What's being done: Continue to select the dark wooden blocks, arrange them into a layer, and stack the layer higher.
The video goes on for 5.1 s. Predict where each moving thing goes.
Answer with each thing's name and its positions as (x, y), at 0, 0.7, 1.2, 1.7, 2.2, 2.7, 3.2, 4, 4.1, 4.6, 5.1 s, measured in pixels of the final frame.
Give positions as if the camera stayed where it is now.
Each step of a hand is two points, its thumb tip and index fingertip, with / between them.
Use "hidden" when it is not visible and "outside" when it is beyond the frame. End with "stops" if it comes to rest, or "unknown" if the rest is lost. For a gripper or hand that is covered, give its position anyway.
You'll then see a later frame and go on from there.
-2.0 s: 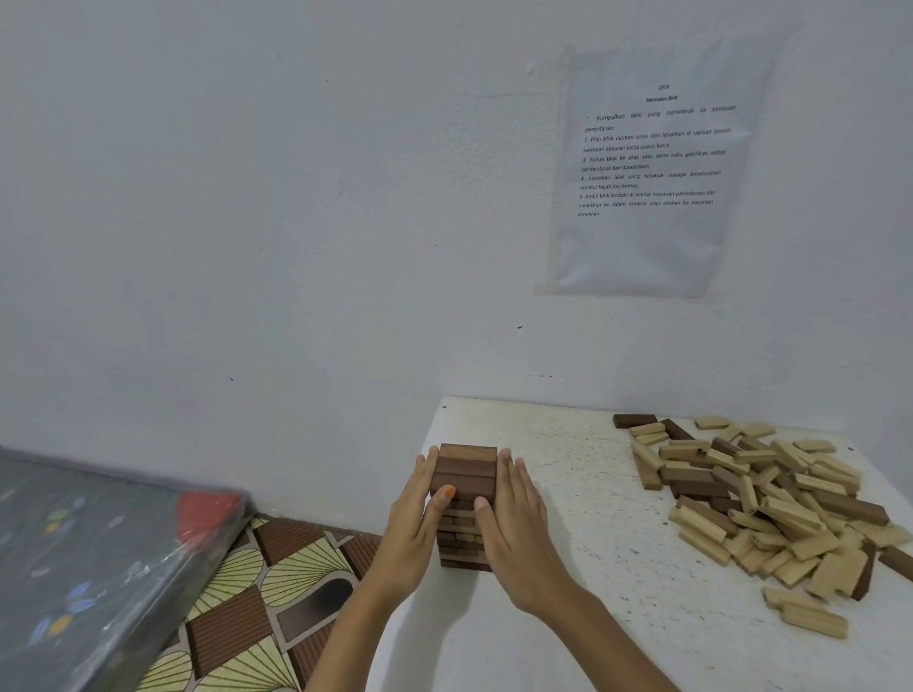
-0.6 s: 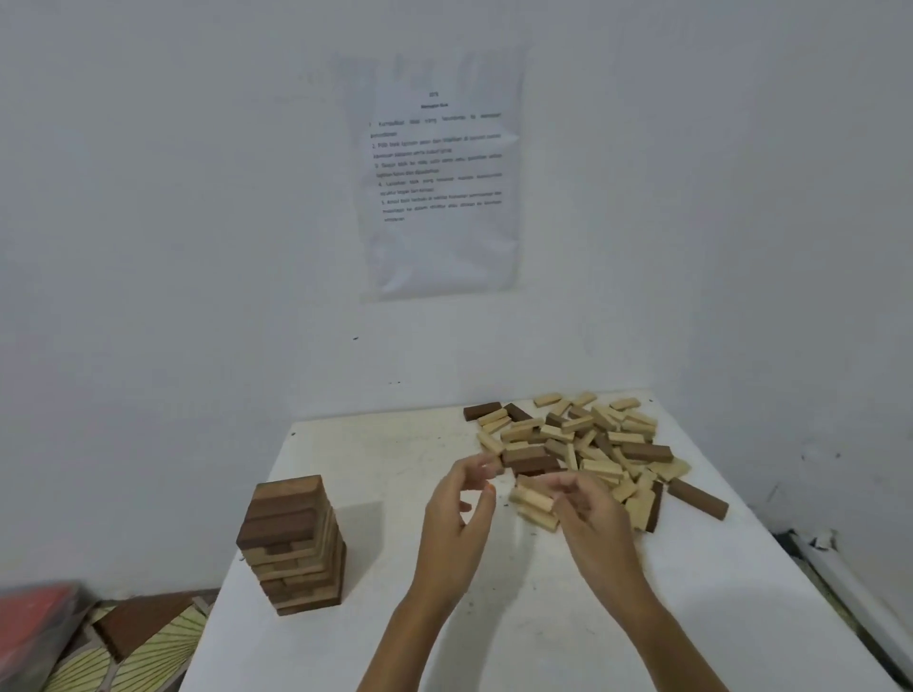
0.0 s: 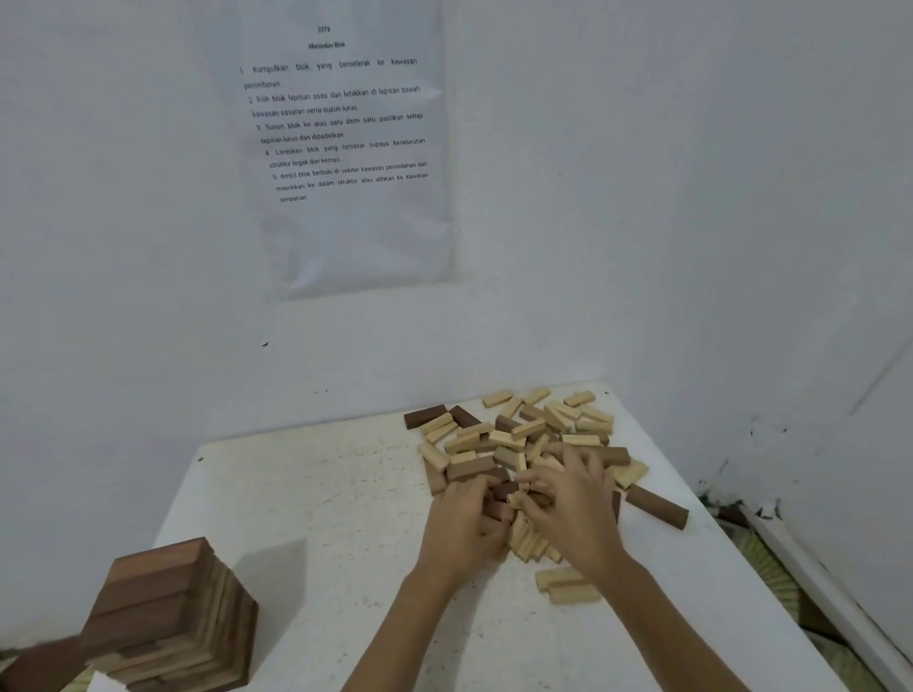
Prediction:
medium brown wooden block: (475, 503) (459, 492) (451, 450) (460, 425) (436, 432) (413, 499) (432, 638) outside outside outside outside
tan wooden block: hidden hidden hidden hidden (489, 393) (463, 493) (459, 619) (452, 672) (452, 672) (447, 686) (446, 690)
dark brown wooden block: hidden (496, 497) (540, 419) (538, 398) (514, 386) (488, 473) (481, 588) (478, 654) (479, 652) (470, 686) (468, 690)
left hand: (511, 510)/(504, 480) (475, 496)/(468, 468) (446, 431)/(456, 404) (477, 416)/(479, 400) (451, 413)/(457, 400) (425, 472)/(447, 481) (420, 584)/(427, 571) (391, 667)/(398, 622) (400, 673)/(402, 624) outside/(409, 609) outside/(416, 619)
right hand: (515, 494)/(513, 481) (492, 501)/(503, 493) (519, 426)/(526, 408) (524, 403)/(546, 406) (475, 384)/(490, 388) (453, 458)/(450, 461) (445, 575)/(457, 593) (481, 630)/(468, 620) (477, 633)/(472, 619) outside/(447, 603) outside/(440, 605)

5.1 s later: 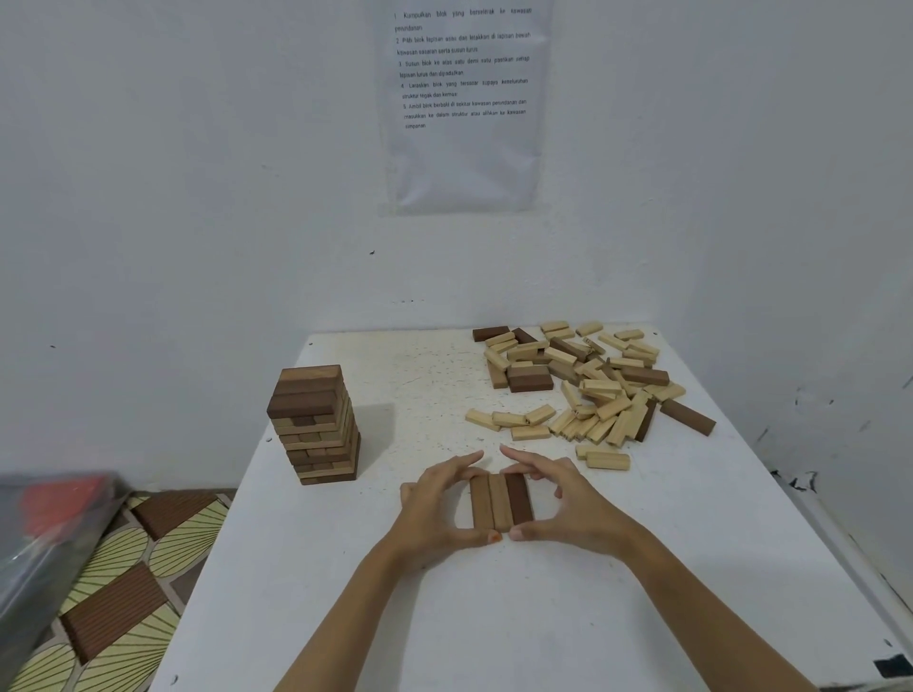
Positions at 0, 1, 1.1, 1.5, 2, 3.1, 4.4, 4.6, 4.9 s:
medium brown wooden block: (481, 502) (483, 505) (483, 505) (484, 504) (484, 505) (338, 399) (272, 377) stops
tan wooden block: (501, 502) (503, 505) (503, 506) (502, 505) (502, 506) (372, 401) (298, 382) stops
dark brown wooden block: (519, 498) (522, 502) (521, 503) (522, 503) (522, 504) (396, 397) (320, 379) stops
left hand: (501, 534)/(483, 449) (503, 539)/(485, 453) (503, 540)/(485, 453) (503, 538)/(483, 451) (503, 541)/(485, 454) (363, 449)/(352, 339) (289, 409)/(285, 336) (291, 406)/(291, 334) (293, 412)/(293, 337)
right hand: (505, 532)/(502, 443) (504, 540)/(501, 450) (503, 541)/(502, 450) (505, 541)/(502, 452) (507, 542)/(501, 460) (378, 436)/(378, 343) (295, 411)/(306, 342) stops

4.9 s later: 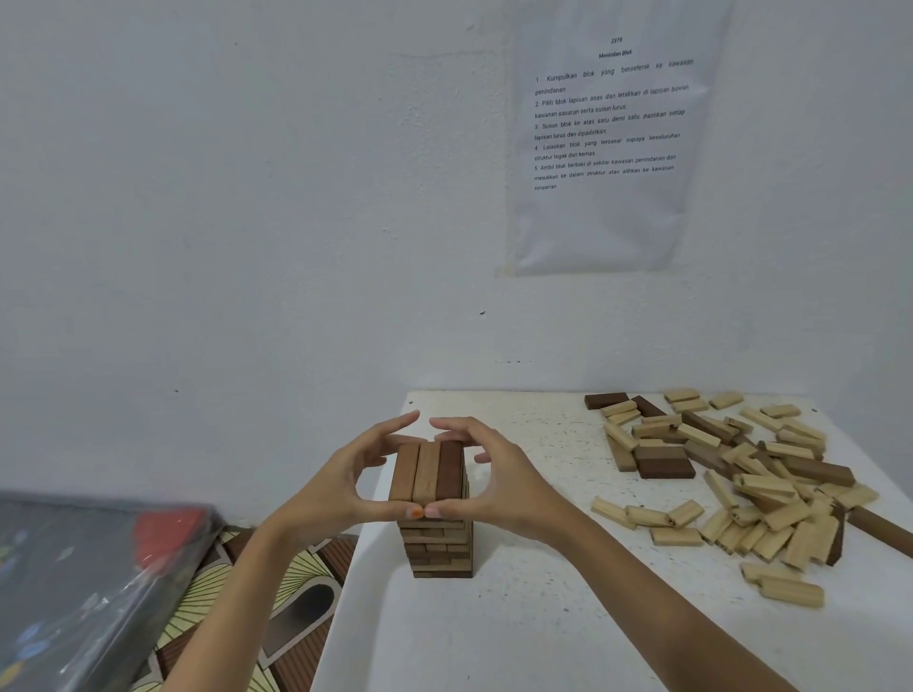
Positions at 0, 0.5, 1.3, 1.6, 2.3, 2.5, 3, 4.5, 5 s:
dark brown wooden block: (665, 469) (665, 469) (665, 469) (665, 469) (665, 469) (665, 469) (665, 469) (681, 480) (715, 445)
brown wooden block: (882, 531) (882, 531) (882, 531) (882, 531) (882, 531) (882, 531) (882, 531) (852, 525) (854, 492)
left hand: (421, 508)/(416, 416) (426, 505)/(423, 419) (430, 505)/(419, 416) (368, 427)/(382, 405) (380, 442)/(406, 424) (379, 438)/(408, 420) (495, 412)/(500, 369) (686, 494)/(687, 461) (731, 442)/(730, 409)
right hand: (424, 510)/(433, 421) (429, 508)/(436, 420) (424, 507)/(439, 407) (468, 453)/(490, 406) (455, 450)/(446, 435) (463, 444)/(449, 434) (593, 424)/(575, 394) (862, 569)/(858, 517) (827, 480)/(842, 452)

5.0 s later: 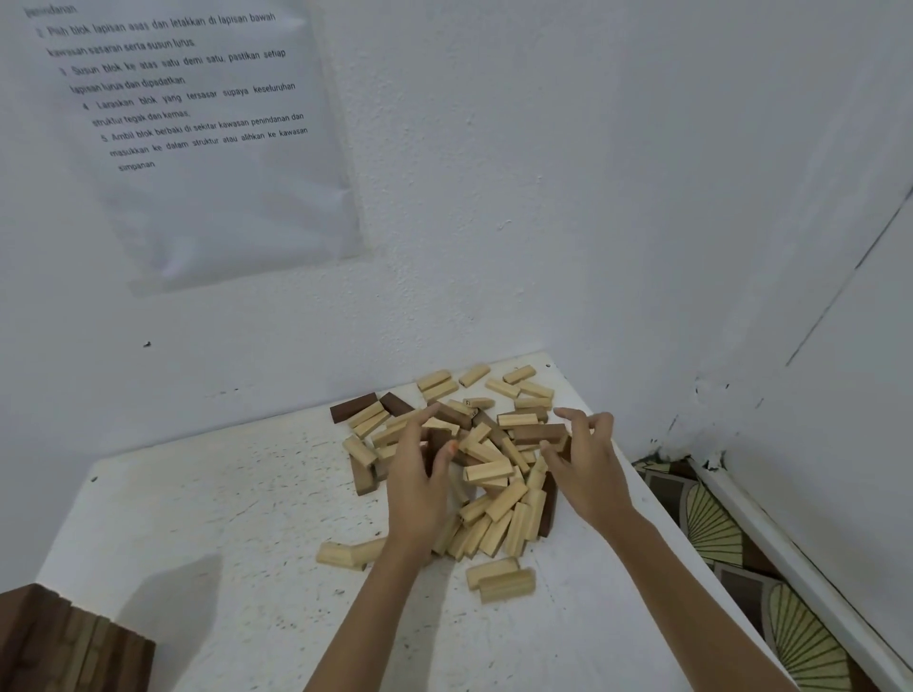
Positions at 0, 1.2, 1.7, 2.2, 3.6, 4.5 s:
dark brown wooden block: (435, 447) (361, 631) outside outside (375, 674) (368, 685)
tan wooden block: (539, 434) (422, 627) outside (374, 686) (370, 644) (366, 657)
brown wooden block: (569, 447) (459, 636) (392, 672) (404, 672) (363, 630) (356, 641)
left hand: (448, 439)/(443, 404) (372, 605)/(377, 563) (336, 689)/(331, 626) outside/(309, 655) outside/(322, 643) outside/(307, 633)
right hand: (544, 445)/(554, 412) (411, 579)/(411, 572) (347, 653)/(356, 631) (408, 645)/(408, 609) (400, 685)/(426, 621) (399, 689)/(424, 620)

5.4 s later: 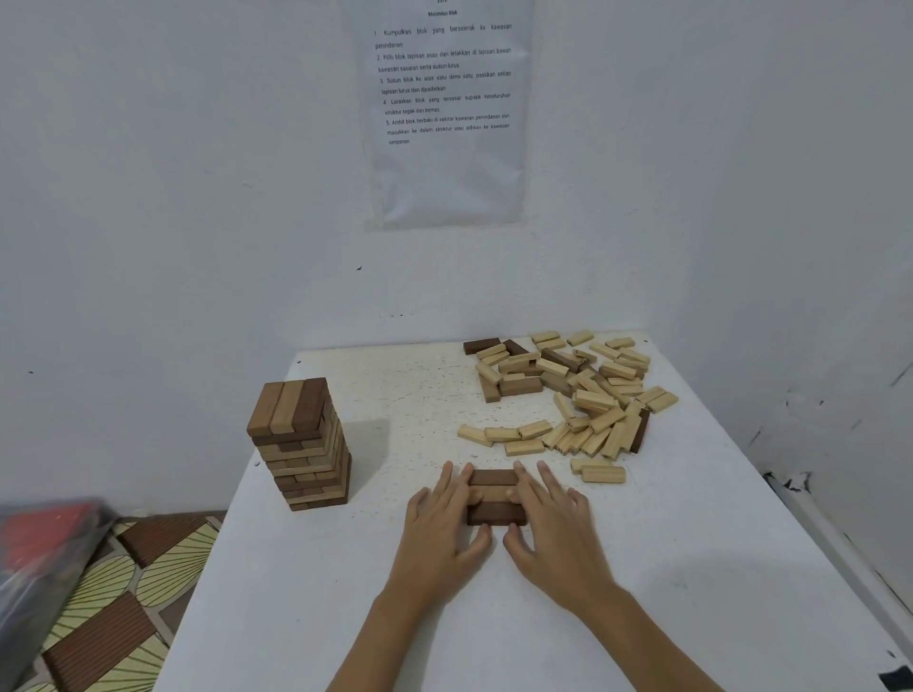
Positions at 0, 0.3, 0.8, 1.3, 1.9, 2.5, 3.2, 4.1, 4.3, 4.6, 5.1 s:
dark brown wooden block: (496, 514) (497, 514) (497, 515) (496, 522) (421, 450) (278, 409) (279, 407) stops
tan wooden block: (495, 494) (496, 494) (495, 495) (495, 503) (425, 427) (280, 390) (282, 391) stops
brown wooden block: (494, 478) (494, 477) (496, 478) (495, 487) (428, 409) (284, 374) (286, 378) stops
left hand: (489, 520)/(479, 457) (492, 522)/(482, 482) (491, 527)/(473, 473) (496, 537)/(470, 472) (418, 448)/(373, 382) (227, 392)/(209, 349) (233, 392)/(225, 356) (248, 408)/(250, 377) (247, 403)/(257, 377) (250, 401)/(258, 376) (228, 400)/(236, 371)
right hand: (510, 521)/(508, 484) (509, 522)/(504, 485) (507, 527)/(504, 458) (509, 537)/(511, 460) (440, 469)/(451, 383) (295, 426)/(311, 328) (288, 421)/(307, 337) (302, 416)/(331, 357) (307, 415)/(333, 362) (308, 415)/(335, 362) (306, 406)/(325, 360)

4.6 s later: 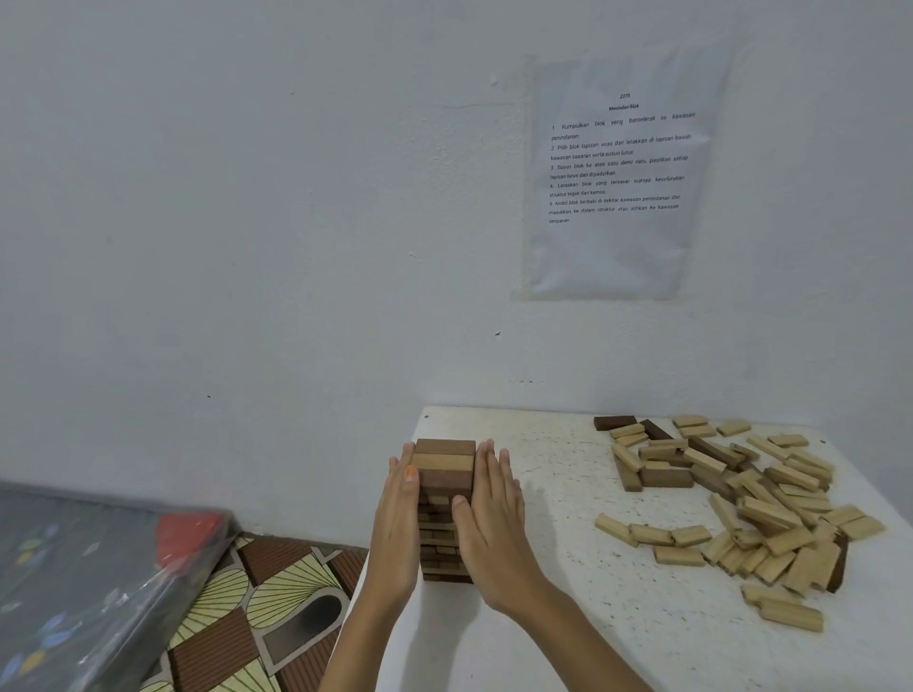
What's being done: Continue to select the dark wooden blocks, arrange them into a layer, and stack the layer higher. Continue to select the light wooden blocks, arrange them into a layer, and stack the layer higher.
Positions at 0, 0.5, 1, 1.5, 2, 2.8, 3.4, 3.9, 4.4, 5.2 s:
brown wooden block: (666, 477) (666, 477) (666, 477) (666, 477) (666, 477) (683, 491) (694, 469) (681, 481) (632, 558) (608, 638)
reddish brown wooden block: (713, 482) (713, 482) (713, 482) (713, 482) (713, 482) (713, 482) (717, 480) (741, 488) (698, 587) (644, 648)
dark brown wooden block: (837, 565) (837, 565) (837, 565) (837, 565) (837, 565) (821, 562) (795, 519) (799, 516) (746, 579) (682, 641)
left hand: (416, 470)/(414, 440) (399, 468)/(399, 434) (482, 433)/(499, 396) (714, 486)/(745, 486) (723, 503)/(725, 494) (685, 502)/(681, 474) (715, 471)/(694, 432) (691, 469)/(694, 463) (634, 540)/(629, 513) (595, 621)/(601, 584)
right hand: (460, 488)/(490, 437) (464, 482)/(480, 433) (594, 444)/(560, 434) (789, 500)/(766, 489) (849, 547)/(837, 530) (829, 554)/(843, 521) (759, 508)/(775, 512) (746, 500)/(762, 492) (698, 549)/(699, 542) (682, 602)/(655, 584)

